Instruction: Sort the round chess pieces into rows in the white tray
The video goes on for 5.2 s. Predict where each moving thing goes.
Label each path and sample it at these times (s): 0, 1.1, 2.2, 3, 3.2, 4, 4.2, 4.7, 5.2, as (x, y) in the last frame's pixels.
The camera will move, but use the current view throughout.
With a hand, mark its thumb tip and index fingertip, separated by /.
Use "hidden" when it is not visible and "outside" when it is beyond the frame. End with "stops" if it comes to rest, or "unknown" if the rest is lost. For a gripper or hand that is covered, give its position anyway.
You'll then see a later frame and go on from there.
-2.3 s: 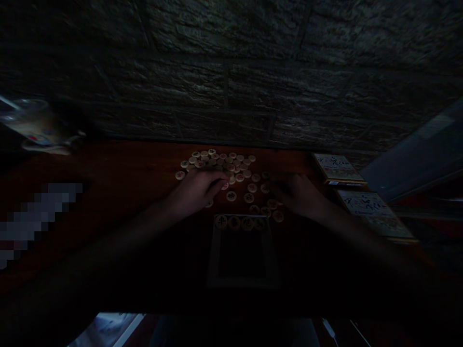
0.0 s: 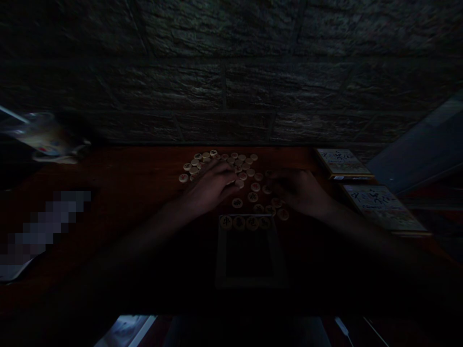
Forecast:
left hand: (240, 189)/(241, 185) (229, 182)/(235, 186) (225, 180)/(228, 184) (232, 187)/(234, 187) (244, 212)/(249, 203) (251, 234)/(263, 216) (251, 233)/(262, 219) stops
right hand: (271, 184)/(265, 187) (250, 188)/(241, 188) (260, 194)/(240, 198) (265, 193)/(256, 190) (280, 222)/(266, 215) (270, 229)/(252, 219) (273, 229)/(258, 224) (271, 224)/(251, 214) (270, 225)/(251, 216)

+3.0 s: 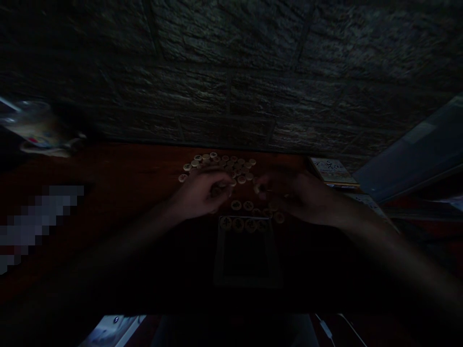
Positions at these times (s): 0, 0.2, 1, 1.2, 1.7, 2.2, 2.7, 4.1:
left hand: (231, 189)/(233, 188) (242, 213)/(248, 204) (248, 235)/(260, 218) (248, 233)/(259, 220) (251, 233)/(258, 220) (250, 232)/(256, 220) (244, 211)/(245, 201) (223, 183)/(226, 184)
right hand: (264, 196)/(255, 193) (277, 223)/(263, 216) (267, 230)/(250, 219) (269, 229)/(256, 225) (268, 225)/(249, 215) (266, 226)/(249, 217) (271, 226)/(263, 212) (284, 192)/(274, 188)

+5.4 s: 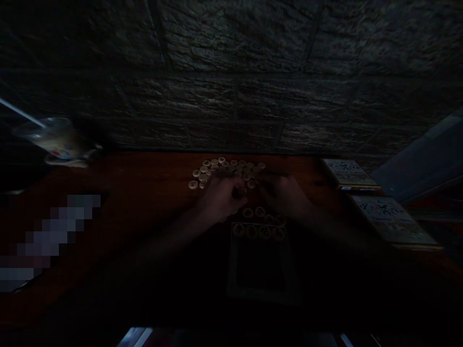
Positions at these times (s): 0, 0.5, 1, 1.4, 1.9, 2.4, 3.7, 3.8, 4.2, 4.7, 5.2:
left hand: (243, 194)/(246, 192) (242, 189)/(247, 190) (231, 183)/(236, 182) (236, 190)/(232, 190) (240, 198)/(240, 198) (238, 190)/(242, 192) (226, 196)/(226, 192) (228, 197)/(227, 194) (231, 201)/(235, 196) (224, 190)/(229, 189) (225, 186)/(233, 184)
right hand: (262, 184)/(255, 184) (257, 185)/(257, 182) (263, 186)/(259, 182) (267, 177)/(264, 179) (260, 186)/(252, 180) (265, 186)/(260, 187) (266, 180)/(255, 178) unknown

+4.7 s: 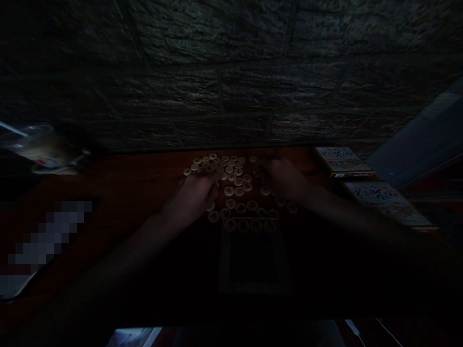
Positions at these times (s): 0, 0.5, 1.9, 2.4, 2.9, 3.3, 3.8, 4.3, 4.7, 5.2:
left hand: (215, 187)/(221, 185) (216, 182)/(225, 180) (209, 175)/(215, 174) (207, 175)/(214, 173) (212, 178)/(215, 176) (216, 184)/(219, 183) (214, 185)/(221, 180) (211, 179)/(218, 175) (209, 178)/(218, 174) (216, 179)/(224, 177)
right hand: (261, 169)/(255, 172) (263, 168)/(258, 173) (276, 169)/(265, 167) (274, 170)/(265, 172) (274, 171)/(265, 172) (276, 168)/(268, 170) (285, 162)/(277, 162) (273, 181)/(263, 179) (275, 178)/(267, 178) (272, 179)/(262, 178)

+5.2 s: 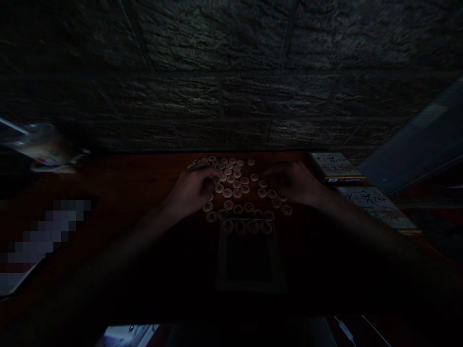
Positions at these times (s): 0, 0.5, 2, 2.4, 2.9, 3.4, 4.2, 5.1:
round wooden chess piece: hidden hidden hidden hidden hidden hidden (221, 156) (244, 199)
left hand: (215, 181)/(223, 178) (227, 194)/(231, 194) (206, 166)/(212, 167) (206, 168)/(213, 169) (208, 173)/(214, 173) (214, 190)/(221, 185) (207, 178)/(215, 177) (212, 179)/(219, 182)
right hand: (268, 182)/(259, 180) (259, 191)/(246, 189) (237, 252)/(226, 243) (235, 248)/(225, 245) (247, 208)/(243, 209) (258, 167)/(249, 164) (218, 156)/(219, 156) (249, 207)/(237, 196)

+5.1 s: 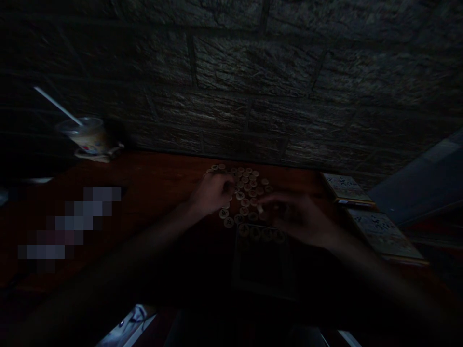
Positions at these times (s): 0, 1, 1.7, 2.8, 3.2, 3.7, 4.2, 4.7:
round wooden chess piece: (260, 208) (245, 242) stops
left hand: (231, 185)/(236, 189) (238, 192)/(242, 196) (241, 194)/(244, 199) (234, 189)/(236, 189) (239, 201)/(248, 198) (242, 200)/(248, 197) (241, 202)/(247, 195) (243, 198)/(248, 194)
right hand: (267, 216)/(256, 204) (258, 246)/(254, 246) (255, 243)/(249, 245) (287, 190)/(282, 186) (293, 189)/(282, 184) (297, 181)/(288, 184) unknown

